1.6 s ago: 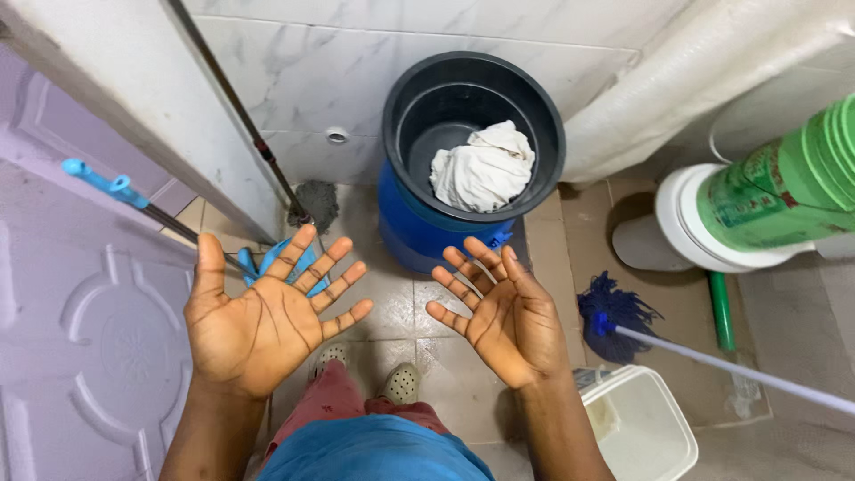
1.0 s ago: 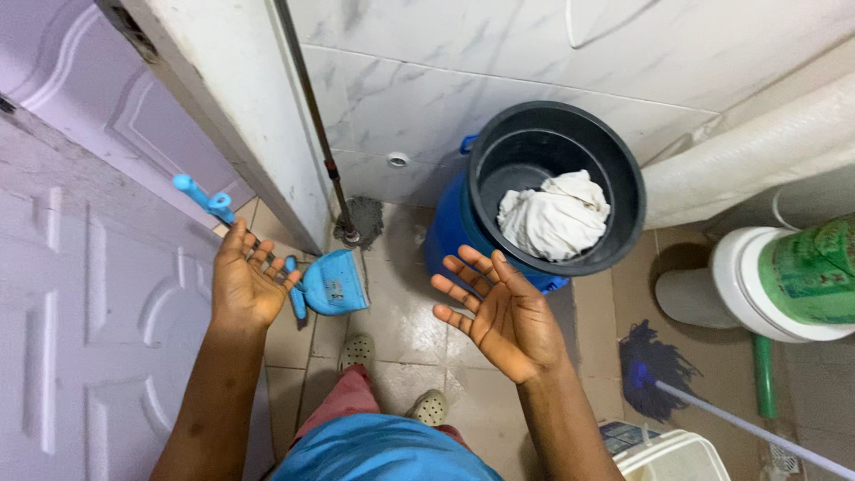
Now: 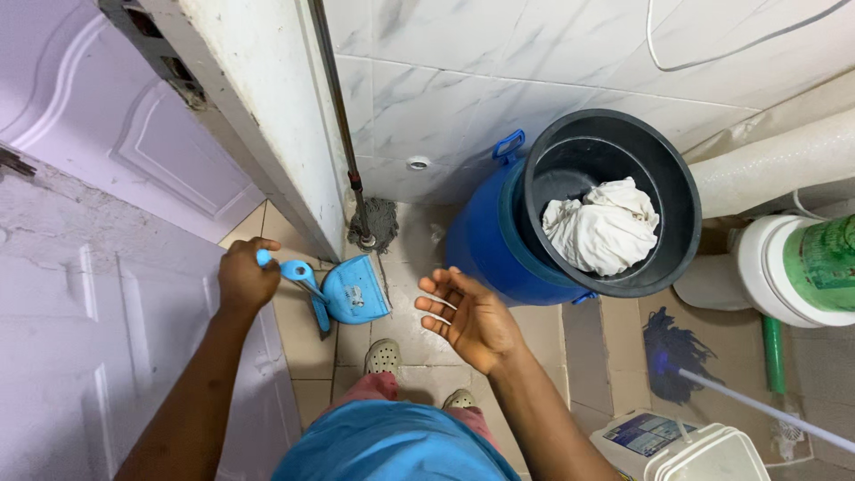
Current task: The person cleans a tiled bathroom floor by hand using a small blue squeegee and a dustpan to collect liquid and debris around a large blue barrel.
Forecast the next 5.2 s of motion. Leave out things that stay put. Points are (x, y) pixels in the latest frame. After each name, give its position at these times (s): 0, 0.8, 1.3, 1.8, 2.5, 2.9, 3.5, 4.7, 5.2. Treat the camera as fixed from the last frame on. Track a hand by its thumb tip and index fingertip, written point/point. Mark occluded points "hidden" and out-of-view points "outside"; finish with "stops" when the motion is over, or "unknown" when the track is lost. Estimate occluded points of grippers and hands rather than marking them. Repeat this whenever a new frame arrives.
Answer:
blue long-handled dustpan: (354, 291) (348, 285) (385, 300) (427, 308) (445, 366) (470, 376) (497, 375) (454, 357) (476, 345)
small blue broom: (318, 307) (321, 302) (360, 329) (442, 364) (529, 435) (580, 474) (617, 443) (569, 411) (585, 379)
left hand: (271, 263)/(275, 245) (328, 304)/(324, 285) (360, 279)/(370, 268) (471, 325)/(479, 339) (568, 405)/(559, 427) (573, 399)/(563, 423) (573, 401)/(547, 423) (492, 396)/(471, 414) (555, 350)/(527, 353)
right hand: (454, 271)/(439, 278) (353, 301)/(347, 307) (403, 302)/(400, 309) (490, 324)/(480, 334) (550, 454)/(568, 445) outside outside outside (674, 451)/(665, 434)

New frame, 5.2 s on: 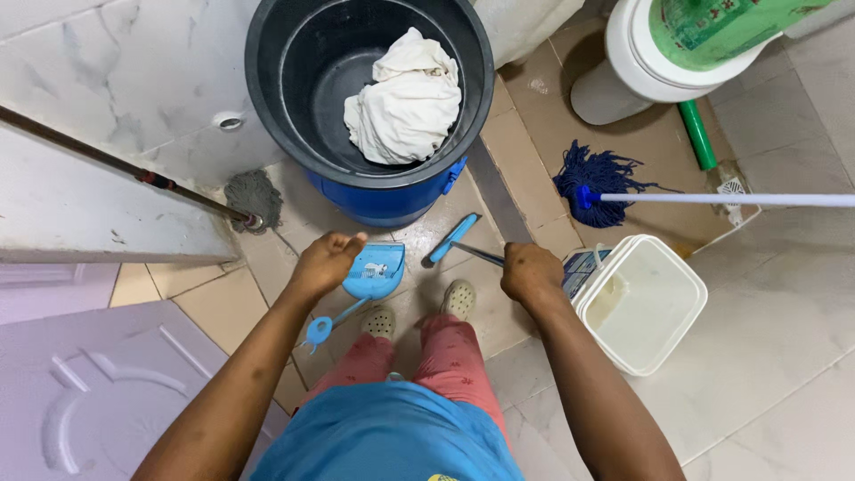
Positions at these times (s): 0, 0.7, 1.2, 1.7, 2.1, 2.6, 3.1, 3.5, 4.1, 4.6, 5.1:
small blue broom: (454, 240) (510, 184) (518, 155) (509, 153) (512, 157) (517, 153) (509, 68) (462, 27) (490, 65) (471, 27) (494, 87)
large blue barrel: (385, 198) (385, 198) (443, 151) (449, 147) (449, 164) (430, 161) (437, 150) (448, 128) hidden hidden (467, 121)
black basin holding white cloth: (370, 73) (370, 73) (351, 110) (347, 107) (343, 102) (319, 121) (322, 118) (320, 106) stops
left hand: (362, 238)/(350, 252) (417, 181)/(427, 184) (414, 159)/(419, 159) (421, 134)/(426, 133) (407, 159)/(411, 159) (329, 197)/(333, 197) (340, 201)/(343, 202) (381, 213)/(381, 215) (437, 190)/(437, 191) (442, 180)/(439, 183) (463, 158)/(464, 167)
right hand: (519, 274)/(513, 260) (571, 224)/(563, 210) (579, 192)/(568, 186) (574, 192)/(560, 183) (576, 200)/(568, 190) (593, 204)/(584, 208) (573, 120)/(567, 118) (533, 56)/(534, 57) (584, 67)/(565, 65) (538, 46)/(552, 61) (597, 94)/(586, 94)

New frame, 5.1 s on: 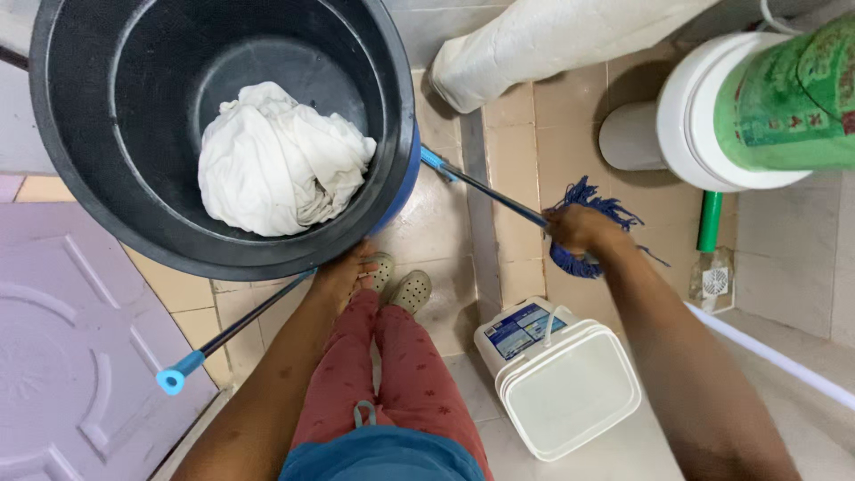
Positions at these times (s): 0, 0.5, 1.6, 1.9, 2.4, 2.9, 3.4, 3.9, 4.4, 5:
small blue broom: (441, 164) (423, 89) (424, 117) (418, 119) (417, 190) (444, 165) (419, 179) (422, 205) (394, 309) (350, 407)
left hand: (365, 243)/(370, 247) (352, 249)/(354, 250) (353, 255)/(354, 264) (352, 265)/(341, 264) (368, 272)/(356, 261) (389, 287)/(380, 268) (381, 294)/(376, 276) (378, 306)/(373, 287) (359, 358)/(357, 340) (295, 433)/(292, 386)
right hand: (553, 228)/(545, 217) (500, 173)/(494, 166) (488, 228)/(483, 208) (471, 219)/(463, 202) (492, 299)/(485, 284) (546, 307)/(538, 296) (482, 272)/(479, 274) (470, 323)/(465, 304) (428, 433)/(426, 420) outside

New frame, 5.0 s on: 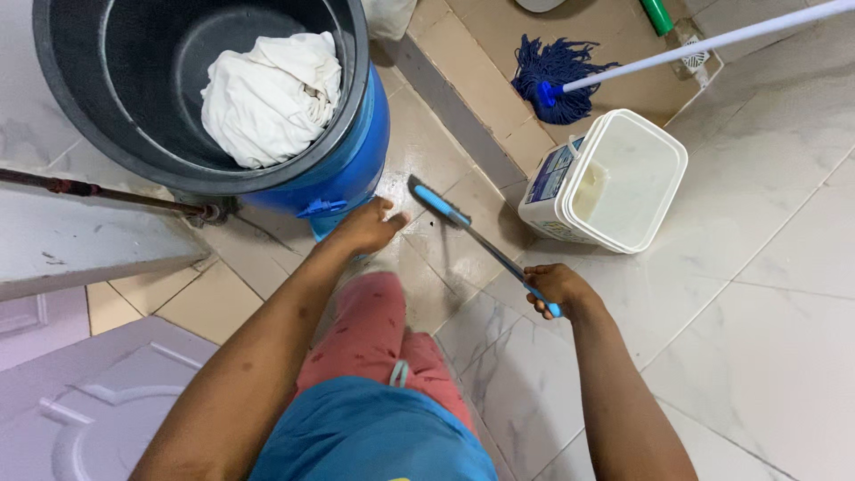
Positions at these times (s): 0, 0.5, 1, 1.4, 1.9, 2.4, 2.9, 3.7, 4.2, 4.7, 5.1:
blue long-handled dustpan: (329, 224) (329, 224) (298, 242) (290, 267) (320, 252) (322, 251) (309, 253) (311, 250) (308, 255) (312, 267) (289, 298)
small blue broom: (440, 204) (439, 199) (372, 229) (421, 259) (377, 264) (401, 245) (409, 238) (431, 218) (396, 234) (337, 267) (405, 252)
left hand: (406, 217)/(386, 204) (318, 315)/(298, 266) (273, 310)/(242, 330) (246, 318)/(233, 317) (285, 320)/(289, 303) (269, 294)/(263, 288) (259, 296)/(258, 288) (271, 275)/(264, 268) (256, 287)/(264, 263) (258, 305)/(260, 271) (219, 356)/(211, 326)
right hand: (528, 281)/(521, 273) (455, 279)/(452, 278) (428, 321)/(428, 313) (438, 335)/(433, 337) (367, 350)/(367, 353) (420, 354)/(429, 335) (396, 330)/(406, 329) (452, 302)/(452, 304) (401, 340)/(408, 335) (396, 383)/(401, 364) (445, 321)/(448, 323)

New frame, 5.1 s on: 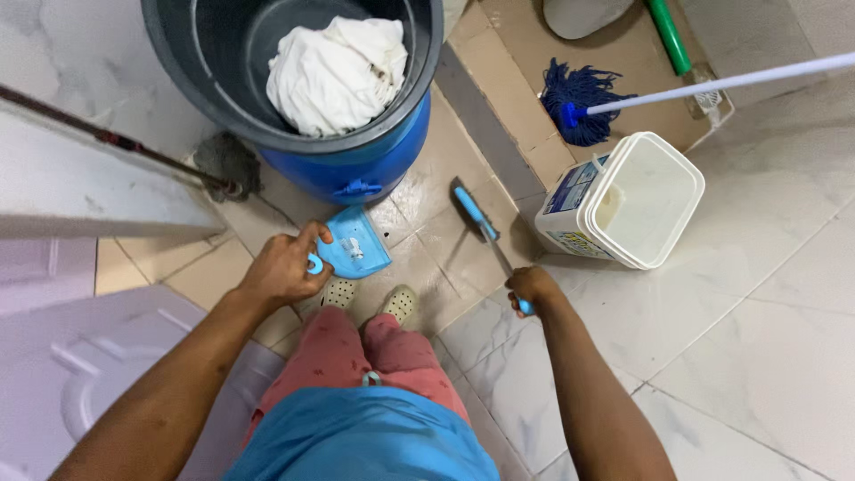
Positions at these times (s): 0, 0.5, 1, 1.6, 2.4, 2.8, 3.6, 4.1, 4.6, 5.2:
blue long-handled dustpan: (353, 244) (330, 259) (329, 255) (309, 274) (308, 277) (292, 259) (302, 295) (311, 298) (302, 307) (302, 307)
small blue broom: (474, 214) (433, 226) (331, 246) (379, 248) (277, 270) (240, 222) (267, 263) (260, 271) (229, 243) (139, 209)
grey string mop with dark handle: (227, 170) (227, 170) (227, 170) (227, 170) (227, 170) (227, 170) (227, 170) (227, 170) (227, 170) (40, 158)
left hand: (331, 263)/(327, 235) (285, 289)/(278, 263) (272, 291)/(263, 262) (225, 312)/(215, 290) (204, 307)/(191, 285) (164, 290)/(149, 314) (205, 394)/(230, 409) (224, 415)/(249, 430) (89, 281)/(65, 291) outside
right hand: (504, 282)/(506, 285) (439, 341)/(436, 325) (404, 353)/(405, 336) (415, 333)/(418, 339) (373, 350)/(371, 331) (355, 287)/(355, 268) (376, 249)/(373, 232) (357, 256)/(359, 244) (313, 246)/(311, 236) (207, 239)/(234, 217)

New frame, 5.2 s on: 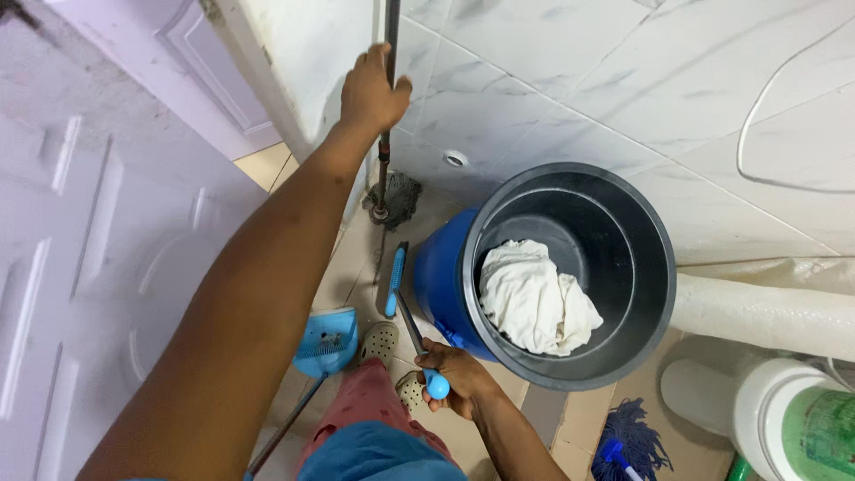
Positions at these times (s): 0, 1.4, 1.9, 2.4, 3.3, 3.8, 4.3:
small blue broom: (395, 282) (403, 326) (409, 347) (414, 343) (392, 306) (384, 241) (400, 174)
grey string mop with dark handle: (389, 200) (394, 229) (371, 326) (363, 334) (335, 294) (318, 269) (282, 243)
left hand: (404, 81)/(381, 45) outside outside outside/(214, 4) unknown
right hand: (418, 361)/(428, 341) (443, 384)/(441, 362) (443, 400)/(447, 385) (441, 409)/(444, 393) (412, 363)/(411, 365) (394, 283)/(393, 282) (398, 227)/(398, 232)

